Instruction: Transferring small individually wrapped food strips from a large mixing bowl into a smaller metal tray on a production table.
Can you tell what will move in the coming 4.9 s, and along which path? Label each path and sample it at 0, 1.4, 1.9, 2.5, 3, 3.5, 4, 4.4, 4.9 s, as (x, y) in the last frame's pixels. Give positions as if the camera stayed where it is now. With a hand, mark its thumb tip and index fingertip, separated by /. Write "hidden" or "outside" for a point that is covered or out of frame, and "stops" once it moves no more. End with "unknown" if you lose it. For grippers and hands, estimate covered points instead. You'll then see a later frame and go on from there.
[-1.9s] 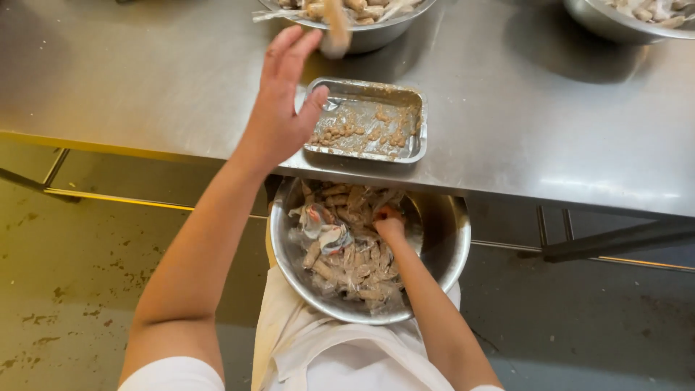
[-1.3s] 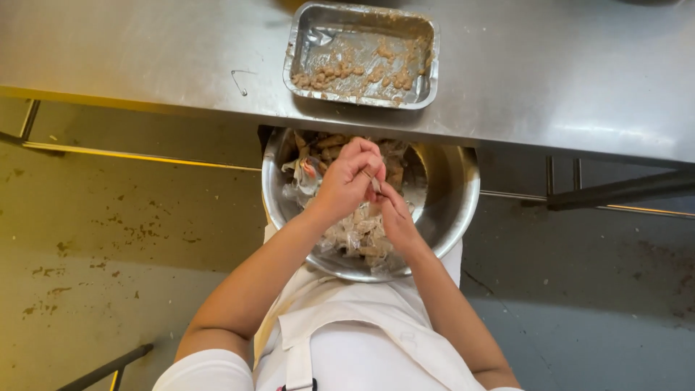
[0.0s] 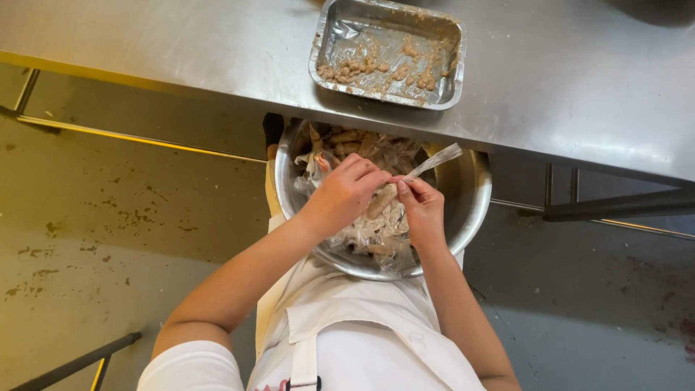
white patterned cloth: (316, 171) (316, 171) (316, 171) (316, 171) (316, 171) (316, 171) (343, 175) (367, 200) (359, 207)
plastic-wrapped food strip: (382, 200) (384, 176) (381, 211) (376, 226) (381, 232) (375, 230) (381, 235) (373, 226) (367, 225)
left hand: (376, 177)/(390, 179) (404, 206)/(407, 207) (382, 193)/(387, 188) (372, 225)/(373, 219) (376, 221)/(378, 220) (369, 225)/(368, 225) (355, 200)/(355, 192) (367, 193)/(370, 199) (360, 188)/(358, 199)
right hand: (398, 182)/(394, 180) (402, 184)/(405, 180) (388, 212)/(388, 205) (380, 222)/(384, 215) (392, 228)/(385, 224) (379, 227)/(378, 217) (384, 215)/(376, 216) (378, 219)/(371, 222) (370, 226)/(366, 231)

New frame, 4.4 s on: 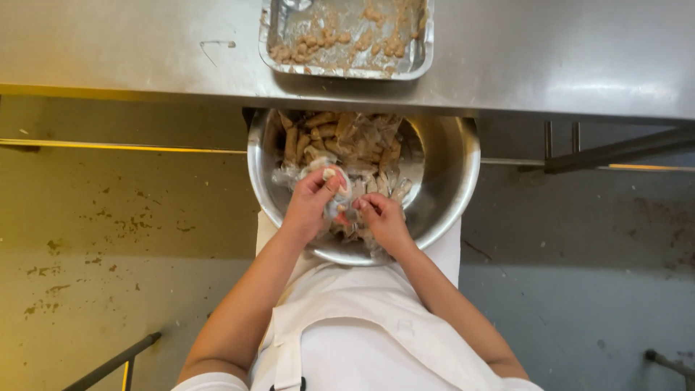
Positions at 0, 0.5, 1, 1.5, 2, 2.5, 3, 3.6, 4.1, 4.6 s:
white patterned cloth: (336, 193) (330, 200) (310, 185) stops
open safety pin: (216, 46) (216, 46) (216, 46) (216, 46) (216, 46) (225, 60) hidden hidden (215, 66) (215, 66)
plastic-wrapped food strip: (357, 212) (348, 214) (364, 123) hidden hidden hidden hidden hidden hidden hidden
plastic-wrapped food strip: hidden hidden hidden (406, 170) (375, 201) (377, 192) (375, 196) (397, 183) (392, 201) (400, 190)
left hand: (342, 181)/(347, 186) (334, 177)/(334, 189) (338, 134)/(340, 110) (405, 168)/(404, 174) (373, 153)/(380, 173) (231, 97)/(216, 61) (359, 181)/(369, 183) (222, 45)/(227, 39) (389, 197)/(390, 211) (412, 205)/(400, 177)
right hand: (362, 204)/(355, 208) (352, 214)/(348, 220) (381, 184)/(389, 174) (421, 159)/(408, 150) (383, 195)/(375, 201) (386, 198)/(380, 209) (394, 175)/(392, 174) (390, 186)/(381, 183) (389, 176)/(386, 175) (416, 170)/(412, 178)

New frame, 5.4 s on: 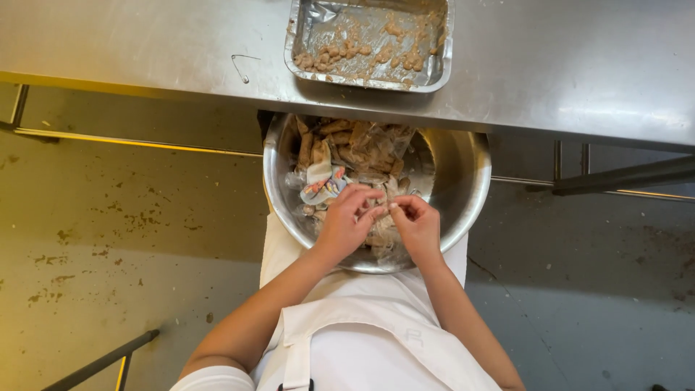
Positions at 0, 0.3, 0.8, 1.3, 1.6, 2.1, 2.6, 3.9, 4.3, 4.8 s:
white patterned cloth: (323, 182) (323, 182) (323, 182) (337, 191) (362, 207) (310, 156) stops
plastic-wrapped food strip: (383, 210) (380, 218) (372, 229) (378, 232) (372, 223) (359, 200) hidden hidden hidden hidden
plastic-wrapped food strip: hidden hidden hidden hidden hidden hidden hidden (385, 215) (408, 213) (419, 207)
left hand: (385, 208)/(383, 192) (376, 217)/(377, 216) (369, 224)/(369, 221) (342, 178)/(343, 172) (368, 210)/(365, 201) (342, 177)/(325, 147) (344, 35)/outside (381, 205)/(393, 191) (394, 196)/(391, 194) (289, 128)/(300, 90)
right hand: (391, 208)/(389, 203) (384, 216)/(382, 213) (374, 226)/(373, 219) (378, 209)/(371, 209) (372, 211)/(369, 216) (372, 182)/(365, 178) (408, 181)/(400, 176) (385, 205)/(377, 213) (418, 218)/(414, 227) (417, 208)/(414, 213)

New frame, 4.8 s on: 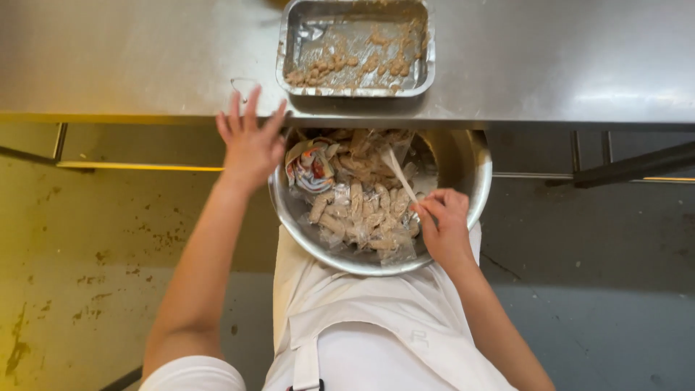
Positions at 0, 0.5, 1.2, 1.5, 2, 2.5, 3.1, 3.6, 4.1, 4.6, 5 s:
white patterned cloth: (311, 165) (311, 165) (311, 165) (311, 165) (311, 165) (314, 160) (341, 191) (322, 183) stops
plastic-wrapped food strip: (415, 206) (366, 215) (370, 209) (370, 219) (367, 219) (371, 225) (347, 218) (364, 185) hidden hidden hidden
plastic-wrapped food strip: hidden hidden hidden hidden hidden hidden hidden hidden (411, 191) (385, 205) (367, 204)
left hand: (285, 139)/(293, 103) (358, 189)/(363, 191) (364, 210)/(365, 207) (366, 218)/(363, 215) (362, 216)/(362, 213) (331, 188)/(330, 180) (321, 181)/(323, 179) (361, 185)/(368, 176) (374, 218)/(373, 206) (389, 176)/(398, 191) (308, 127)/(310, 124)
right hand: (413, 207)/(411, 212) (378, 192)/(376, 194) (373, 207)/(369, 207) (373, 213)/(373, 206) (370, 218)/(366, 209) (374, 203)/(364, 207) (353, 209)/(348, 211) (398, 211)/(384, 199) (415, 179)/(410, 177) (387, 197)/(376, 205) (379, 208)/(375, 221)

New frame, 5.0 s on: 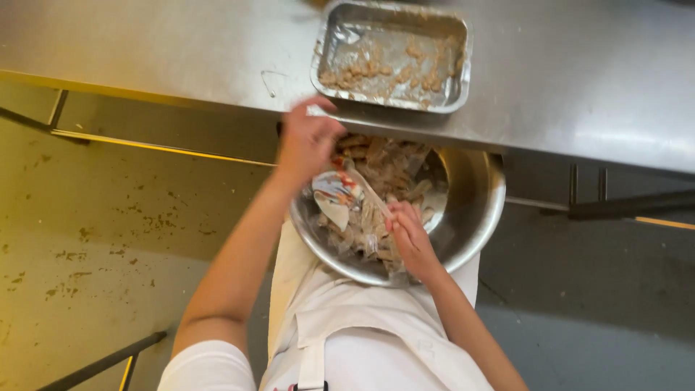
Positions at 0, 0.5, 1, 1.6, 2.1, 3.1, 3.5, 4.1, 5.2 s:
white patterned cloth: (336, 194) (336, 194) (336, 194) (336, 194) (336, 194) (336, 194) (336, 194) (377, 197) (345, 182)
plastic-wrapped food strip: (384, 213) (401, 212) (406, 221) (411, 209) (396, 234) (377, 239) (387, 236) (378, 227) hidden
left hand: (338, 129)/(340, 126) (296, 123)/(305, 122) (408, 199)/(423, 201) (352, 143)/(351, 133) (394, 200)/(396, 216) (373, 237)/(374, 235) (385, 233)/(385, 230) (382, 214)/(379, 212) (402, 195)/(406, 170)
right hand: (397, 218)/(391, 230) (414, 207)/(410, 201) (416, 197)/(414, 192) (411, 206)/(408, 214) (408, 206)/(406, 209) (381, 232)/(382, 225) (386, 234)/(382, 231) (379, 219)/(375, 223) (414, 185)/(409, 180)

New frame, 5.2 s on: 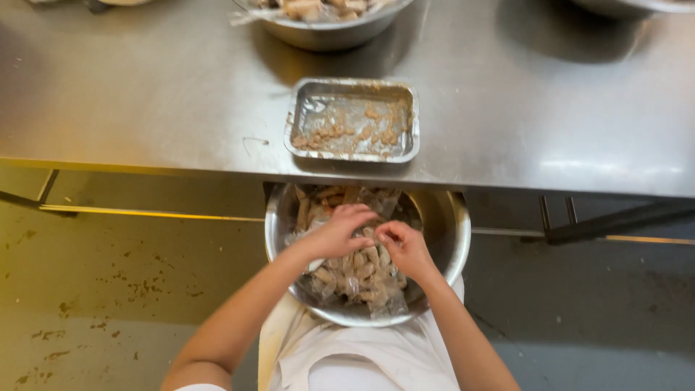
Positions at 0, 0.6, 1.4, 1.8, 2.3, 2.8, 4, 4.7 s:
white patterned cloth: (308, 250) (308, 250) (308, 250) (308, 250) (308, 250) (308, 250) (308, 250) (344, 253)
plastic-wrapped food strip: (379, 241) (369, 272) (374, 267) (429, 265) (363, 251) (358, 244) (368, 266) (364, 260)
left hand: (373, 241)/(375, 218) (352, 193)/(358, 210) (371, 263)/(366, 258) (311, 155)/(332, 135) (356, 243)/(366, 254) (357, 238)/(359, 233) (349, 223)/(350, 216) (365, 258)/(359, 234)
right hand: (386, 231)/(380, 226) (373, 247)/(365, 252) (378, 264)/(374, 267) (432, 252)/(422, 261) (360, 240)/(356, 239) (367, 250)/(366, 244) (369, 250)/(362, 250) (366, 248)/(361, 258)

